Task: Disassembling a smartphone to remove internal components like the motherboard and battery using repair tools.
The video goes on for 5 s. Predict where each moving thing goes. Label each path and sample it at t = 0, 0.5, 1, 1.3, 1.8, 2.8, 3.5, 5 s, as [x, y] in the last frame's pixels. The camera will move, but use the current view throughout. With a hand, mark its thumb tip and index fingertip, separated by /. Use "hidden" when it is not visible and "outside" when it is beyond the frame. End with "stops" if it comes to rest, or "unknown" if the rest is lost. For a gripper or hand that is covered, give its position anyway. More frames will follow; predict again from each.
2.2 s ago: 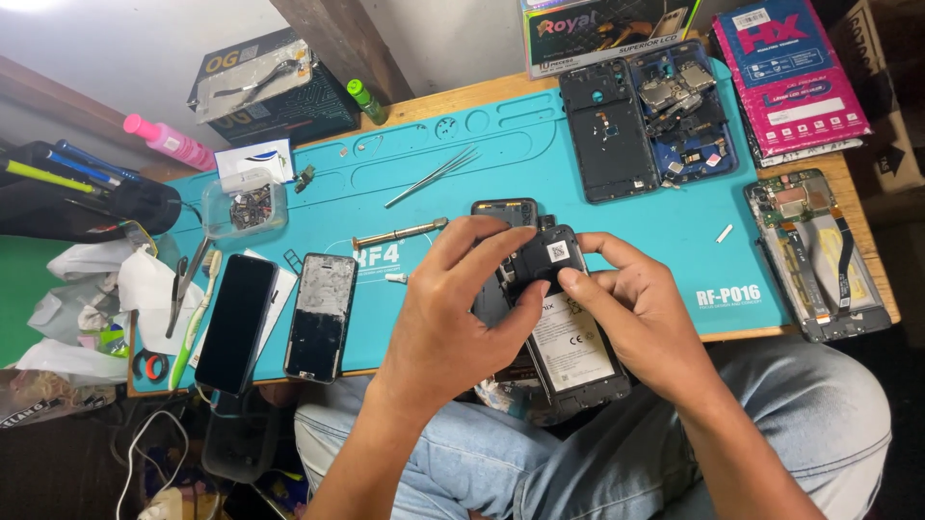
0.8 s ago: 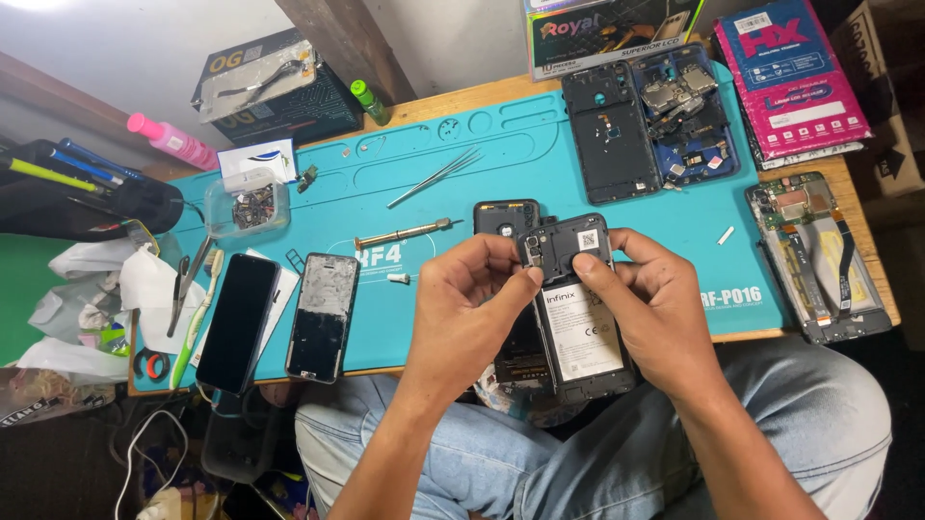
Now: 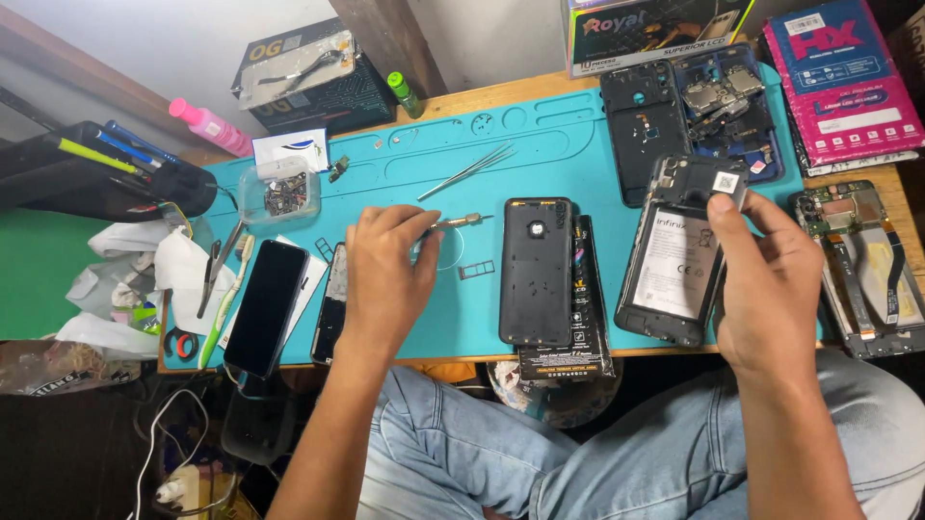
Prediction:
Infinix smartphone with exposed battery: [681, 250] [669, 247] [668, 249] [672, 248] [663, 250] [613, 258] [612, 255] [629, 243]
metal precision screwdriver: [434, 227] [469, 276] [492, 276] [504, 285] [500, 306] [588, 294] [585, 307] [560, 281]
left hand: [434, 234]/[440, 219] [471, 282]/[483, 265] [487, 280]/[507, 260] [497, 289]/[517, 270] [491, 309]/[511, 290] [576, 300]/[594, 275] [573, 315]/[594, 288] [561, 271]/[569, 255]
right hand: [719, 200]/[712, 190] [711, 201]/[701, 186] [711, 201]/[697, 187] [714, 199]/[700, 186] [698, 207]/[686, 188] [616, 263]/[612, 255] [638, 249]/[628, 242] [634, 260]/[665, 179]

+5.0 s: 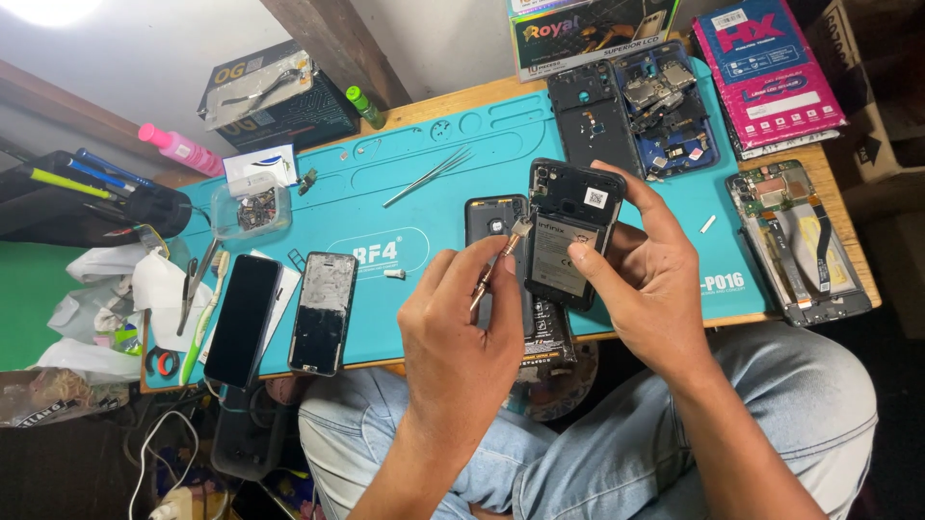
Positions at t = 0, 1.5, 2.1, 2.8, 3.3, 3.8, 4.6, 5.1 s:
Infinix smartphone with exposed battery: [569, 231] [574, 236] [557, 248] [556, 247] [551, 253] [551, 251] [594, 214] [589, 217]
metal precision screwdriver: [494, 267] [505, 258] [524, 287] [519, 297] [521, 304] [520, 305] [520, 264] [529, 251]
left hand: [502, 260]/[509, 245] [518, 247]/[519, 262] [538, 281]/[541, 266] [538, 288]/[538, 275] [544, 292]/[544, 281] [544, 293]/[544, 282] [534, 248]/[546, 228] [534, 241]/[535, 212]
right hand: [575, 247]/[597, 169] [584, 237]/[641, 139] [577, 247]/[569, 245] [579, 246]/[579, 247] [583, 244]/[583, 240] [583, 247]/[583, 240] [598, 241]/[634, 172] [588, 245]/[610, 180]

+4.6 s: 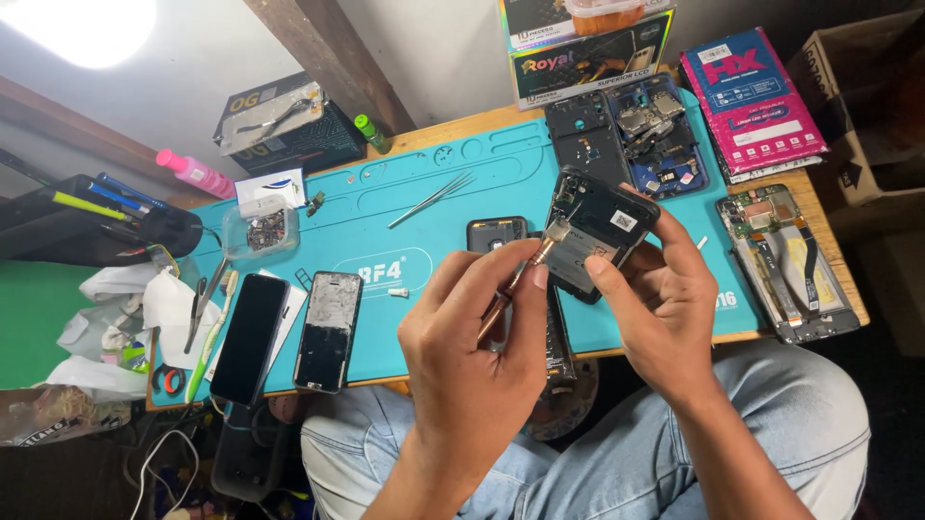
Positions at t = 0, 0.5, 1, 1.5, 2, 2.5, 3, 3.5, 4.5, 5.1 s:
Infinix smartphone with exposed battery: [588, 235] [584, 238] [581, 239] [578, 238] [569, 252] [553, 270] stops
metal precision screwdriver: [517, 283] [526, 271] [523, 265] [522, 263] [526, 294] [544, 301] [540, 300] [535, 307] [528, 317] [526, 318]
left hand: [531, 268]/[541, 250] [531, 261]/[531, 235] [543, 260]/[522, 244] [533, 254]/[528, 233] [544, 285]/[543, 269] [550, 301]/[553, 289] [548, 301]/[548, 287] [544, 302]/[548, 290] [545, 312]/[543, 297] [543, 311]/[544, 298]
right hand: [593, 261]/[625, 196] [583, 265]/[603, 203] [581, 267]/[597, 205] [579, 269]/[595, 206] [588, 261]/[576, 246] [581, 268]/[574, 275] [581, 269]/[576, 280] [580, 275]/[570, 276] [587, 267]/[579, 266] [590, 264]/[569, 265]

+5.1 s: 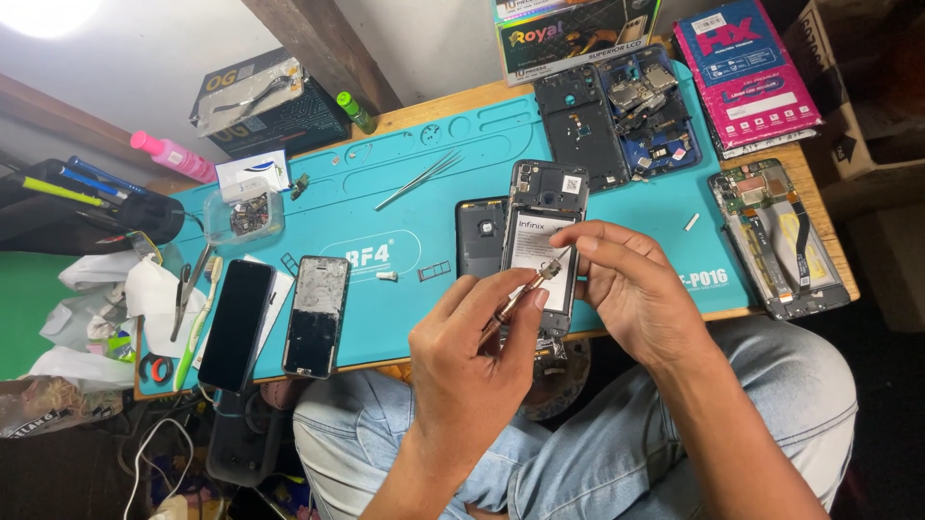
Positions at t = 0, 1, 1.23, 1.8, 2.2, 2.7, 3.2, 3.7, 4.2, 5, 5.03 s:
Infinix smartphone with exposed battery: [543, 247] [557, 227] [562, 218] [560, 217] [559, 218] [560, 216] [560, 216] [558, 218] [551, 238] stops
metal precision screwdriver: [516, 299] [507, 280] [517, 263] [519, 253] [519, 245] [520, 243] [521, 244] [519, 244] [519, 280] [524, 296] [524, 296]
left hand: [533, 292]/[534, 279] [516, 272]/[525, 255] [526, 256]/[537, 235] [532, 250]/[530, 219] [522, 244]/[526, 257] [524, 239]/[522, 266] [534, 234]/[531, 241] [540, 241]/[520, 198] [532, 273]/[536, 258] [536, 291]/[538, 278] [536, 291]/[538, 279]
right hand: [581, 244]/[560, 245] [564, 246]/[605, 149] [565, 248]/[578, 172] [565, 251]/[581, 177] [566, 249]/[578, 178] [567, 250]/[579, 178] [567, 249]/[578, 179] [566, 250]/[577, 176] [571, 251]/[561, 244] [578, 246]/[573, 241] [578, 247]/[572, 241]

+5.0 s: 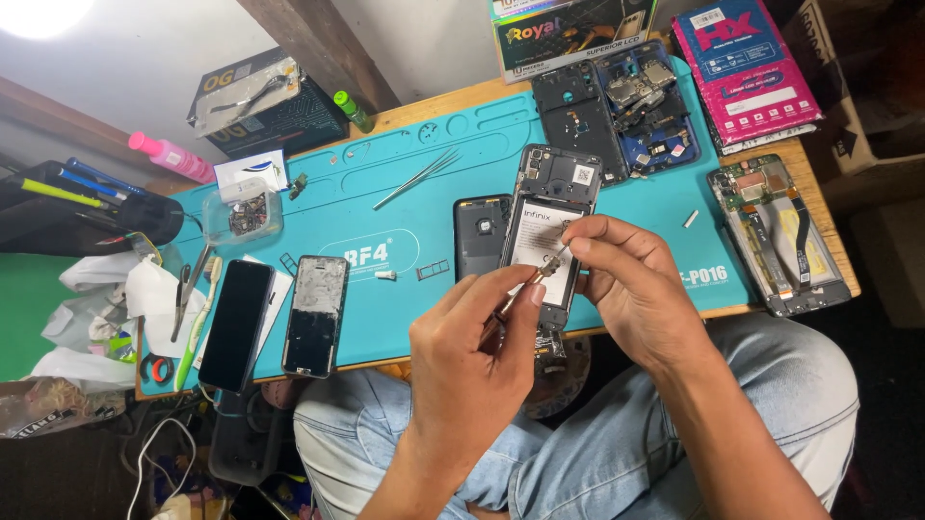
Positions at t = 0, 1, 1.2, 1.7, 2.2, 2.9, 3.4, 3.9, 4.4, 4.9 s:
Infinix smartphone with exposed battery: [551, 234] [551, 235] [558, 224] [558, 218] [563, 214] [560, 216] [578, 220] [539, 260] [513, 293] [442, 338]
metal precision screwdriver: [520, 295] [513, 295] [518, 283] [541, 274] [550, 272] [543, 282] [415, 284] [380, 294] [364, 307] [364, 307]
left hand: [533, 289]/[534, 277] [525, 289]/[529, 277] [526, 281]/[535, 265] [546, 276]/[557, 259] [550, 275]/[557, 257] [566, 275]/[546, 240] [421, 285]/[425, 278] [400, 290]/[401, 275] [474, 344]/[483, 342] [410, 390]/[426, 388]
right hand: [575, 244]/[570, 239] [566, 248]/[570, 213] [563, 248]/[613, 144] [564, 253]/[592, 170] [567, 252]/[592, 165] [569, 251]/[590, 169] [587, 226]/[612, 175] [551, 249]/[560, 214] [510, 300]/[541, 226] [440, 341]/[465, 270]

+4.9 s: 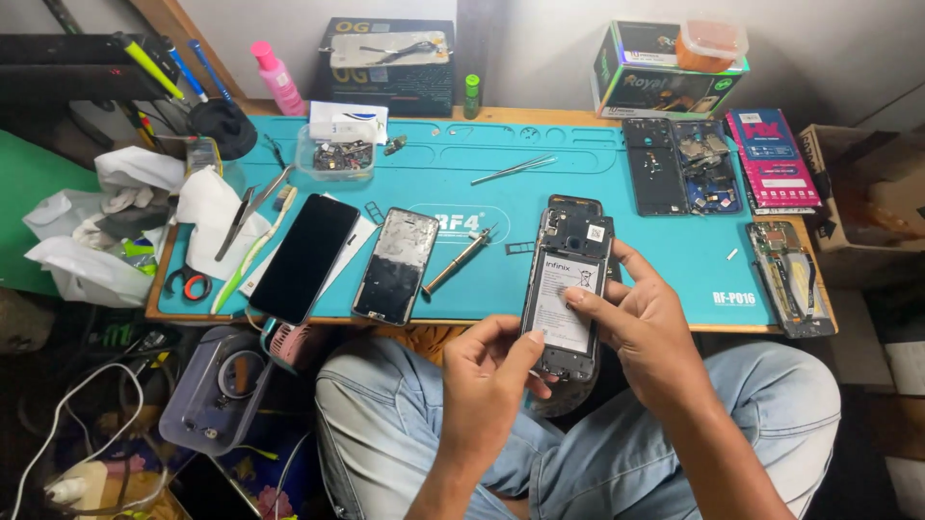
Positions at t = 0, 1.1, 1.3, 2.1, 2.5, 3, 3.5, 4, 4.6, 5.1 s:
Infinix smartphone with exposed battery: [568, 292] [567, 299] [548, 292] [553, 291] [551, 283] [560, 233] [639, 226] [659, 227] [650, 231] [652, 232]
left hand: [535, 331]/[544, 334] [566, 344]/[532, 261] [566, 336]/[515, 251] [585, 335]/[533, 250] [588, 323]/[535, 240] [606, 268]/[547, 190] [697, 257]/[647, 183] [717, 261]/[670, 182] [708, 267]/[657, 184] [708, 266]/[663, 184]
right hand: [570, 293]/[585, 243] [578, 310]/[573, 246] [602, 308]/[583, 267] [582, 314]/[586, 280] [581, 302]/[586, 269] [587, 256]/[587, 229] [647, 251]/[642, 225] [666, 249]/[657, 220] [658, 255]/[649, 227] [659, 255]/[650, 226]

